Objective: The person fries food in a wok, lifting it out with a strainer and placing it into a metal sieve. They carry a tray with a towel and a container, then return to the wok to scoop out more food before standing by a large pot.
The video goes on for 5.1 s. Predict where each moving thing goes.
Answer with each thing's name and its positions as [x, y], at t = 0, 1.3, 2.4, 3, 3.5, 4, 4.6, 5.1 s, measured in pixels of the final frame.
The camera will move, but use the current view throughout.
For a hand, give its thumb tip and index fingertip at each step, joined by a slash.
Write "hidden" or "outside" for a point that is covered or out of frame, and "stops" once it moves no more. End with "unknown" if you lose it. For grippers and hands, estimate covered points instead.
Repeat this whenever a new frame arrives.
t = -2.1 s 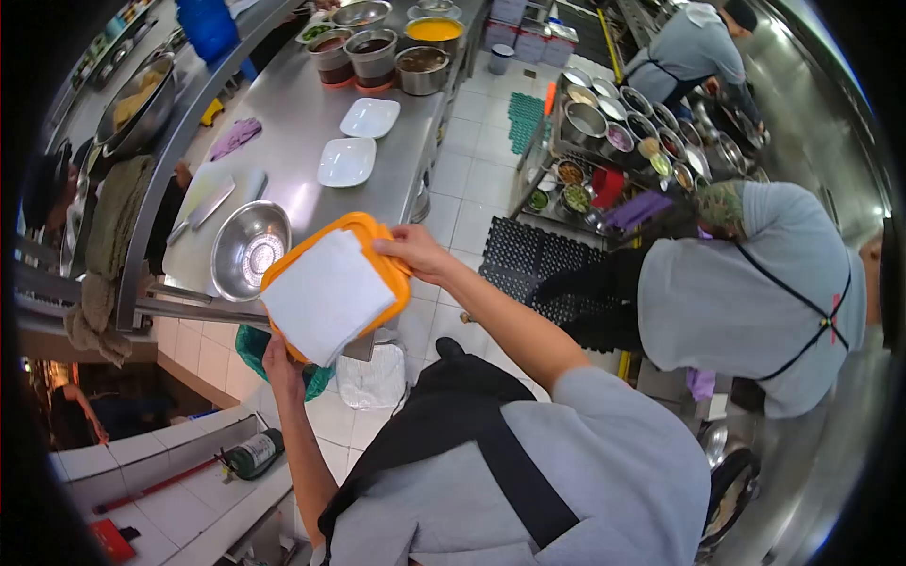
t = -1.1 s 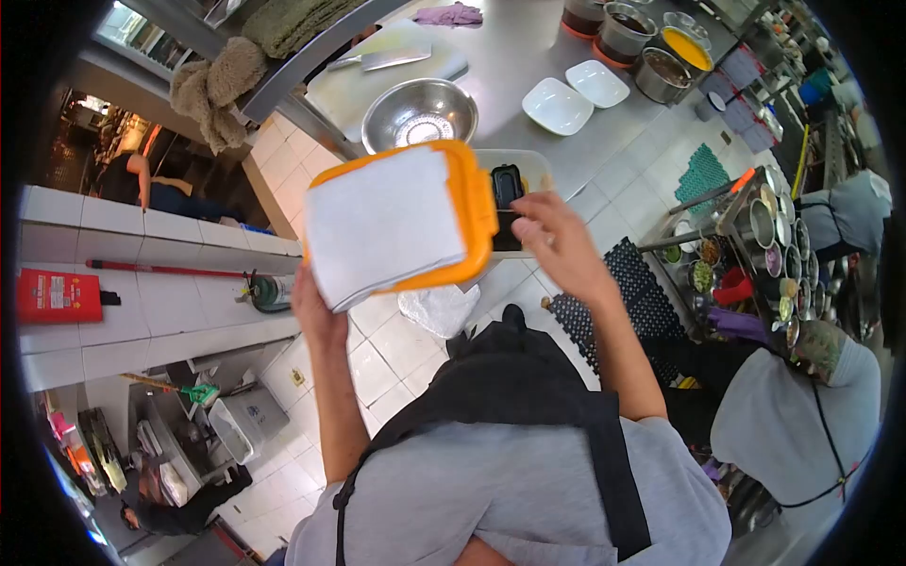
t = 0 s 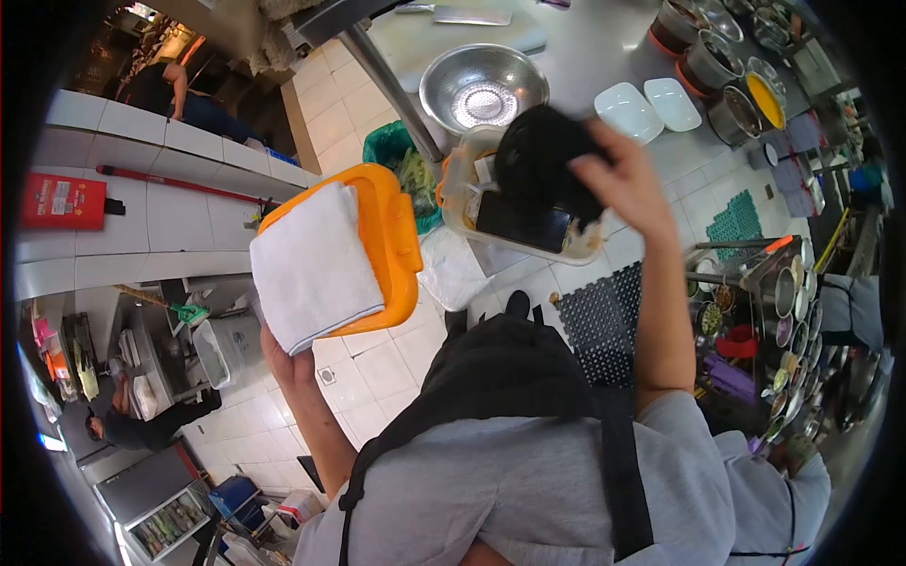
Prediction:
orange plastic lid with white towel: [337, 258] [534, 195] [569, 347] [576, 282] [527, 227] hidden hidden hidden
clear plastic container: [521, 205] [508, 255] hidden hidden [549, 239] hidden hidden hidden
left hand: [269, 316]/[280, 300] [453, 167]/[455, 167] [523, 269]/[529, 251] [537, 263]/[557, 235] [535, 262]/[555, 233] [529, 265]/[538, 239] [448, 385]/[458, 377] [500, 495]/[507, 491]
right hand: [581, 166]/[574, 138] [605, 211]/[617, 224] [587, 396]/[592, 379] [585, 312]/[583, 308] [523, 229]/[524, 228] [504, 384]/[504, 382] [363, 462]/[361, 458] outside

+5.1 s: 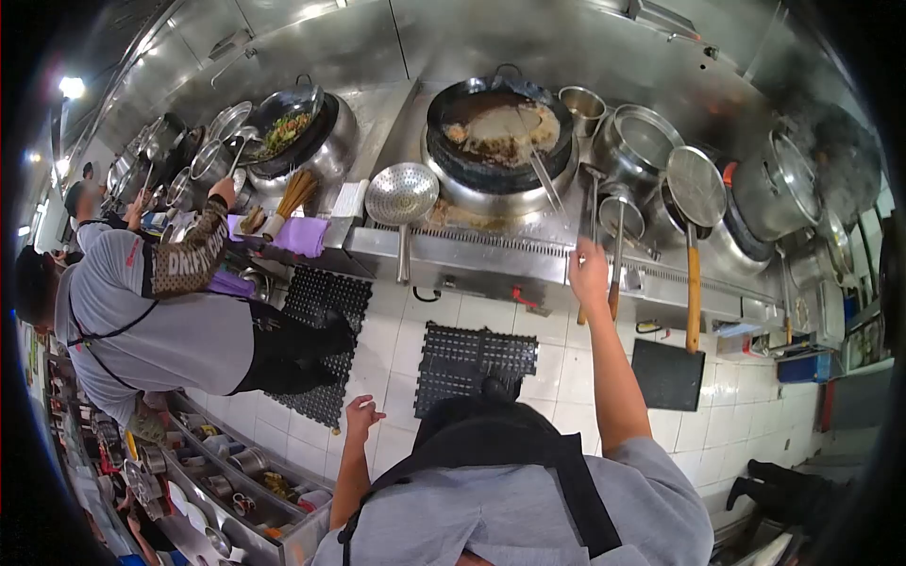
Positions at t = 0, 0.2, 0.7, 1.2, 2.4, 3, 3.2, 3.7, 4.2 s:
wire mesh strainer with metal handle: [505, 129] [505, 129] [541, 93] [551, 108] hidden [543, 108] [527, 123] [496, 108] [550, 87]
golden fried food pieces: [498, 134] [498, 134] [498, 134] [498, 134] [498, 134] [498, 134] [486, 124] [475, 124] [482, 129]
left hand: [375, 408]/[374, 400] [399, 417]/[399, 408] [391, 358]/[395, 357] [469, 165]/[477, 174] [467, 301]/[468, 296] [416, 395]/[417, 396] [422, 376]/[424, 377] [421, 357]/[424, 358] [419, 370]/[419, 369]
right hand: [573, 258]/[580, 247] [549, 204]/[562, 174] [573, 177]/[573, 160] [560, 179]/[560, 169] [596, 195]/[598, 175] [561, 172]/[557, 166] [552, 178]/[548, 177] [551, 181]/[546, 171] [587, 154]/[584, 141]

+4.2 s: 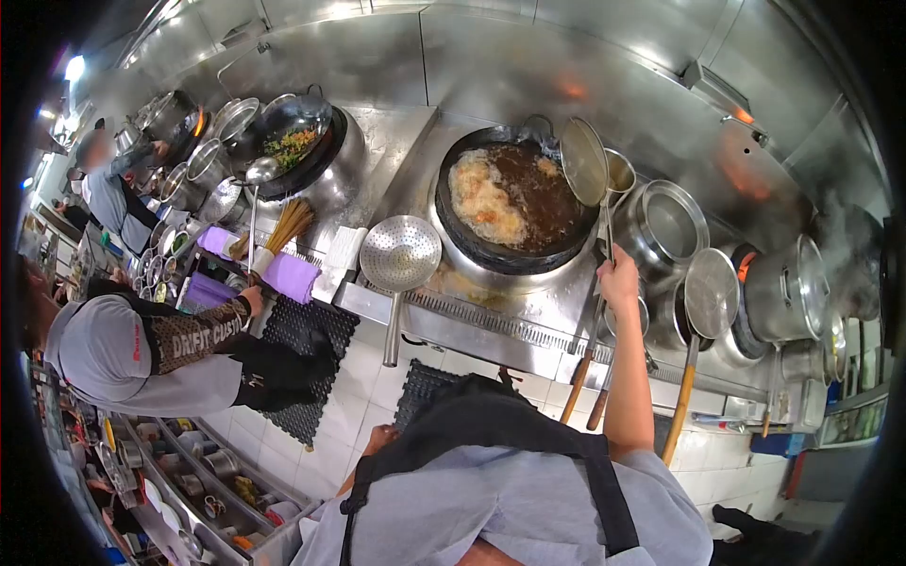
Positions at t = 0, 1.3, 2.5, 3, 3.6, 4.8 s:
wire mesh strainer with metal handle: [585, 161] [539, 148] [600, 154] [563, 176] [524, 201] [524, 206]
left hand: [397, 429]/[398, 427] [405, 421]/[406, 421] [412, 407]/[411, 411] [412, 413]/[410, 417] [471, 375]/[480, 362] [534, 432]/[544, 378]
right hand: [610, 267]/[610, 247] [582, 268]/[582, 249] [630, 283]/[631, 268] [602, 314]/[605, 291] [547, 308]/[548, 282] [495, 230]/[318, 245]

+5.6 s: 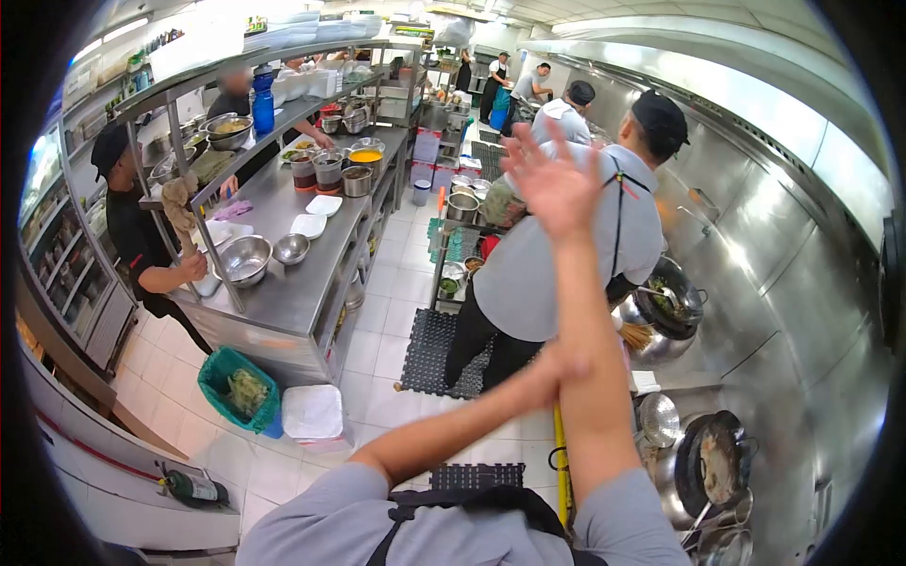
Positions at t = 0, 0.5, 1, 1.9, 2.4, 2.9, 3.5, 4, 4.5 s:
wire mesh strainer with metal handle: [719, 464] [719, 464] [719, 464] [719, 464] [719, 464] [719, 464] [719, 464] [719, 467] [747, 469]
left hand: [586, 362]/[609, 345] [381, 259]/[392, 234] [516, 485]/[515, 492] [636, 538]/[657, 528] [671, 499]/[669, 503] [663, 512]/[666, 515] [591, 546]/[595, 546] [575, 550]/[593, 544] [520, 479]/[515, 473]
right hand: [605, 147]/[548, 123] [373, 258]/[361, 245] [483, 484]/[466, 484] [666, 521]/[636, 520] [681, 480]/[656, 484] [682, 492]/[660, 495] [677, 527]/[674, 525] [696, 522]/[711, 512] [715, 532]/[725, 524]

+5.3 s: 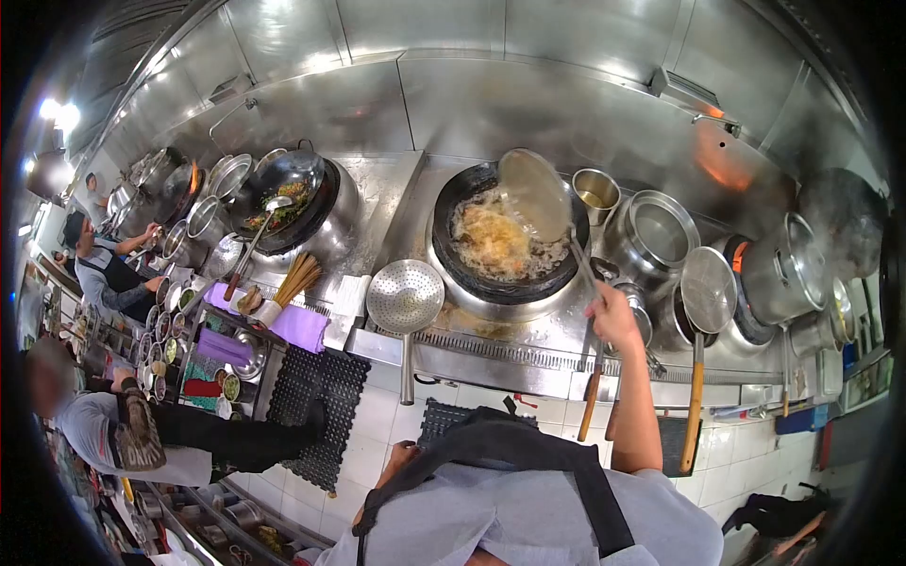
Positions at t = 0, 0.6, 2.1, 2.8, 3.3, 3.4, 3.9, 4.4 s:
wire mesh strainer with metal handle: [535, 195] [524, 226] [496, 219] [496, 175] [568, 196] [560, 213] [508, 236] [482, 221]
perforated steel skimmer: [405, 296] [405, 296] [393, 277] [466, 223] [421, 244] [404, 259] [405, 285] [408, 277]
golden fried food pieces: [495, 236] [495, 233] [486, 226] [478, 196] [421, 244] [404, 258] [404, 286] [404, 277]
left hand: [416, 445]/[415, 441] [425, 446]/[422, 443] [404, 369]/[401, 367] [456, 316]/[455, 312] [406, 358]/[405, 350] [396, 371]/[393, 364] [401, 384]/[398, 379] [406, 370]/[404, 366]
right hand: [595, 302]/[588, 281] [565, 317]/[559, 320] [552, 289]/[547, 288] [579, 299]/[570, 277] [620, 279]/[614, 269] [618, 291]/[611, 288] [572, 314]/[567, 315] [549, 319]/[540, 313]

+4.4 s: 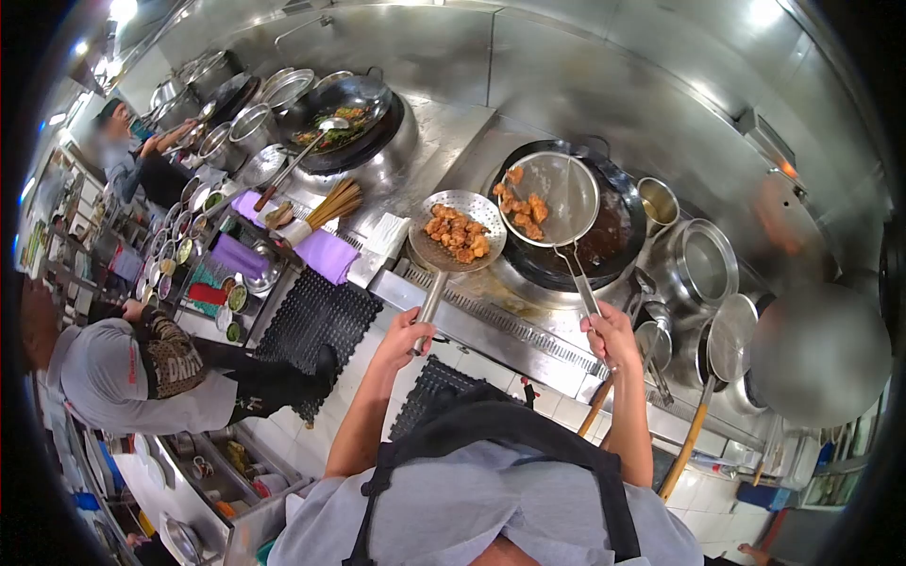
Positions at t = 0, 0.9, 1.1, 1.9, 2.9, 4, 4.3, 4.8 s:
wire mesh strainer with metal handle: [549, 198] [656, 207] [677, 195] [725, 266] [766, 304] [766, 317] [753, 287] [688, 227]
perforated steel skimmer: [457, 232] [441, 248] [443, 249] [443, 249] [442, 245] [385, 91] [418, 151] [457, 252]
golden fried food pieces: [456, 232] [439, 248] [444, 251] [444, 251] [441, 246] [365, 146] [347, 123] [347, 123]
left hand: [433, 329]/[432, 324] [422, 333]/[423, 324] [401, 312]/[396, 306] [448, 249]/[458, 219] [429, 328]/[427, 324] [358, 143]/[383, 138] [369, 228]/[372, 233] [411, 332]/[412, 333]
right hand: [592, 318]/[585, 309] [682, 268]/[685, 253] [691, 296]/[698, 280] [709, 382]/[718, 370] [725, 398]/[732, 392] [691, 409]/[705, 403] [683, 392]/[694, 378] [650, 351]/[656, 331]

